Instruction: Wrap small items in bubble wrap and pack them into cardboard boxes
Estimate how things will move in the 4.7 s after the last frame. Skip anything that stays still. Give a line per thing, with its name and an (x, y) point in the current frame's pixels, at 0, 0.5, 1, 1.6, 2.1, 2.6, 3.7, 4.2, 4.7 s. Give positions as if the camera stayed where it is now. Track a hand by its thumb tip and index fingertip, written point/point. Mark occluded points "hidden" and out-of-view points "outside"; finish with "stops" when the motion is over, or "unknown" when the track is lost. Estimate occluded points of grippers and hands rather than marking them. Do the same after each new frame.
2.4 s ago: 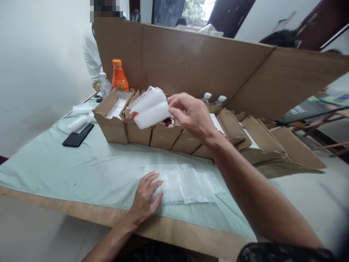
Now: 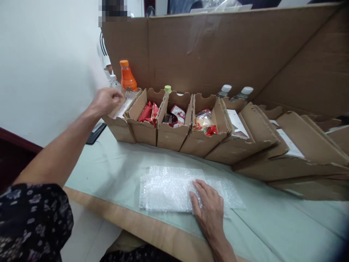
stack of bubble wrap sheets: (183, 188) (183, 188) (183, 188) (183, 188) (183, 188) (200, 209) (91, 133) (96, 133) (108, 142)
bubble wrap sheet: (122, 106) hidden hidden (185, 190) (171, 194) (180, 200) (93, 131) (97, 130) hidden
right hand: (193, 191)/(192, 182) (194, 192)/(192, 183) (203, 196)/(206, 183) (235, 226)/(233, 214) (187, 210)/(184, 197) (217, 223)/(218, 213) (209, 205)/(213, 195) (207, 204)/(209, 195) (241, 230)/(238, 218)

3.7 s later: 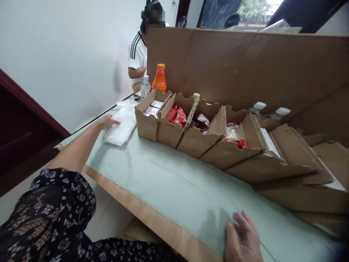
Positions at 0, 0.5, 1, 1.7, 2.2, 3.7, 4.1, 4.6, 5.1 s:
bubble wrap sheet: (121, 124) (126, 124) hidden hidden hidden (119, 132) stops
cardboard box with red and pink snack packets: (327, 182) (327, 182) (327, 182) outside (284, 236) (264, 206) stops
left hand: (123, 118)/(121, 117) (129, 129)/(124, 121) (162, 186)/(172, 172) (184, 213)/(193, 201) (183, 211)/(190, 199) (207, 199)/(203, 189) (188, 219)/(194, 201) (180, 244)/(188, 229) (177, 258)/(184, 236)
right hand: (230, 220)/(234, 212) (227, 219)/(229, 210) (269, 255)/(267, 241) outside (334, 221)/(313, 219) (290, 224)/(273, 205) (274, 237)/(268, 224) (251, 245)/(255, 231) (254, 254)/(260, 240)

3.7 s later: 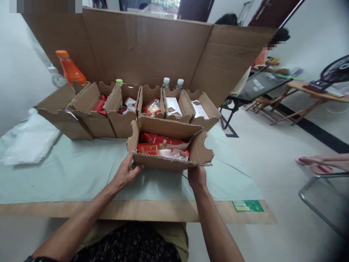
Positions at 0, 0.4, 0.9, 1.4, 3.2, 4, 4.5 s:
bubble wrap sheet: (30, 141) (30, 141) (30, 141) (30, 141) (55, 171) (148, 181) (148, 181)
cardboard box with red and pink snack packets: (169, 148) (164, 146) (164, 146) (164, 146) (164, 146) (164, 146) (156, 145)
left hand: (142, 163)/(141, 157) (136, 186)/(137, 171) (131, 207)/(136, 193) (130, 220)/(133, 200) (32, 172)/(32, 174) (140, 210)/(142, 211) (136, 164)/(130, 154)
right hand: (189, 152)/(184, 146) (185, 165)/(185, 159) (178, 177)/(182, 168) (179, 182)/(184, 172) (146, 205)/(146, 192) (179, 182)/(188, 169) (175, 164)/(176, 167)

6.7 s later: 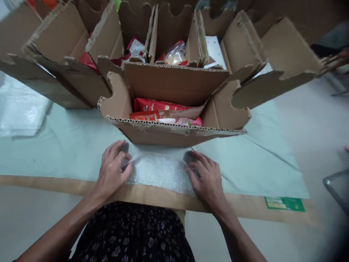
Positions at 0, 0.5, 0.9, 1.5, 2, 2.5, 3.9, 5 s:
bubble wrap sheet: (159, 171) (154, 190) (144, 209) (155, 182) (154, 183) (147, 191) (144, 189) (207, 87)
cardboard box with red and pink snack packets: (170, 111) (170, 111) (170, 111) (170, 111) (170, 111) (170, 111) (170, 111) (174, 118)
left hand: (129, 160)/(129, 159) (129, 190)/(131, 173) (128, 228)/(140, 208) (134, 210)/(139, 193) (139, 196)/(143, 182) (138, 212)/(143, 206) (139, 196)/(143, 180) (127, 145)/(127, 145)
right hand: (188, 165)/(187, 166) (195, 167)/(190, 156) (161, 161)/(151, 149) (163, 207)/(160, 194) (164, 223)/(167, 214) (158, 208)/(151, 204) (155, 192)/(150, 186) (197, 91)/(205, 80)

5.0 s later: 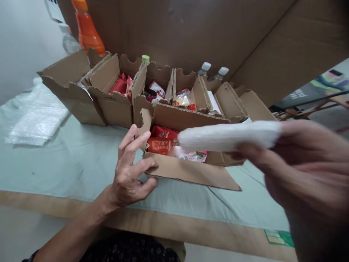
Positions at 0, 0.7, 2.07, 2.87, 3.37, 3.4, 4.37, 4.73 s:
bubble wrap sheet: (229, 136) (159, 148) (156, 162) (212, 213) (282, 211) (284, 211) (279, 198) (318, 199)
cardboard box with red and pink snack packets: (188, 147) (186, 147) (196, 158) (245, 204) (300, 204) (305, 204) (314, 197) outside
left hand: (152, 166)/(157, 167) (156, 165)/(154, 164) (148, 202)/(135, 166) outside/(193, 222) (235, 244)/(247, 223) (227, 229)/(237, 213) unknown
right hand: (224, 138)/(228, 132) (162, 148)/(165, 154) (204, 200)/(203, 188) (293, 202)/(256, 166) (323, 243)/(285, 202) (307, 240)/(279, 205) (259, 217)/(267, 209) (281, 205)/(287, 195)

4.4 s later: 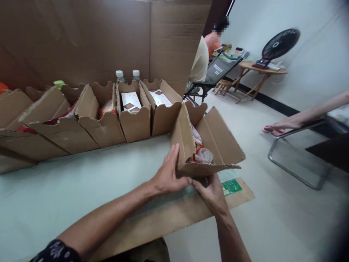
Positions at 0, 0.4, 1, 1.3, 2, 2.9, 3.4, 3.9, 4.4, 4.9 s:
bubble wrap sheet: (203, 155) (221, 143) hidden hidden hidden hidden hidden hidden hidden hidden
cardboard box with red and pink snack packets: (203, 144) (224, 137) (199, 109) (197, 108) (168, 108) stops
cardboard box with white carton: (164, 106) (164, 106) (165, 110) (163, 110) (159, 110) (153, 110) (153, 110) (154, 116) (197, 183) (141, 181)
right hand: (194, 179)/(202, 168) (207, 160)/(214, 150) (189, 132)/(189, 122) (188, 131)/(187, 123) (167, 140)/(170, 128) (191, 125)/(202, 111) (190, 123)/(205, 108) (161, 128)/(157, 127) (254, 253)/(283, 220) (160, 211)/(170, 184)

